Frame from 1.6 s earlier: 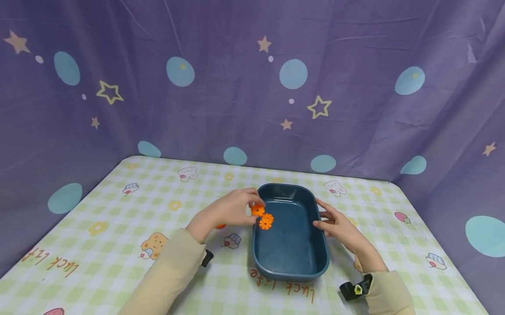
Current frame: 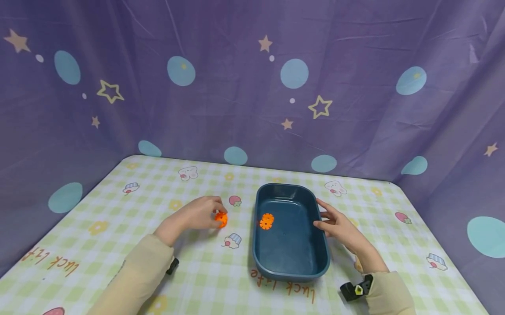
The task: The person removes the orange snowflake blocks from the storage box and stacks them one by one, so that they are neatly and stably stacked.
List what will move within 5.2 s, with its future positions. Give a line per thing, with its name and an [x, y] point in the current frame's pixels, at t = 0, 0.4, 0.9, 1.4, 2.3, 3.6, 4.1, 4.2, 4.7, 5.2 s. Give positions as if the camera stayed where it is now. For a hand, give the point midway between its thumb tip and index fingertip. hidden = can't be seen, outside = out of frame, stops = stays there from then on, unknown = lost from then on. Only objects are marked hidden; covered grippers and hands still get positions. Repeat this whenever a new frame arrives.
orange snowflake block: [266, 224] [266, 224] [266, 224] [266, 224] [266, 224] [271, 225] [274, 225] [274, 224] [276, 220] [273, 215]
left hand: [218, 221] [218, 221] [216, 223] [225, 215] [269, 215] [263, 226] [267, 228] [268, 227] [271, 225] [271, 219]

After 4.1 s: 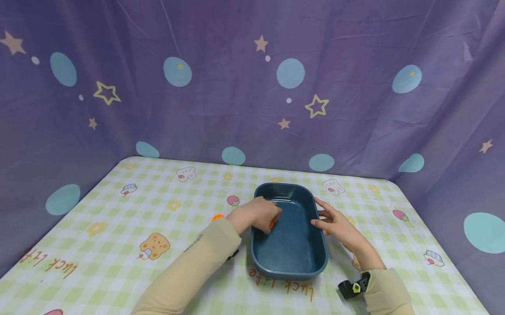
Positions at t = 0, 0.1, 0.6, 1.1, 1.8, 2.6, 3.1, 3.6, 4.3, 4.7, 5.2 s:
orange snowflake block: [271, 224] [272, 224] [274, 219] [270, 214] [260, 209] [237, 209] [223, 214] [218, 216] stops
left hand: [265, 227] [266, 227] [269, 224] [269, 219] [261, 214] [236, 212] [221, 217] [216, 220] [217, 221] [218, 219] [235, 211]

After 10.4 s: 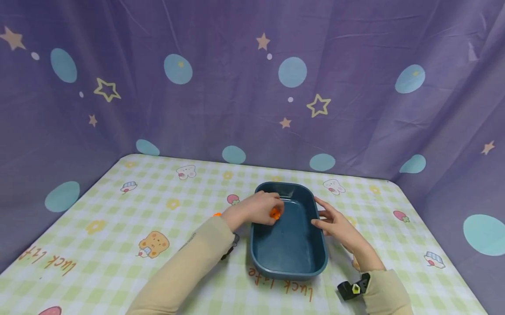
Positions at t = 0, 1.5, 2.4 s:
orange snowflake block: [275, 214] [244, 207] [220, 215]
left hand: [273, 218] [242, 211] [219, 219]

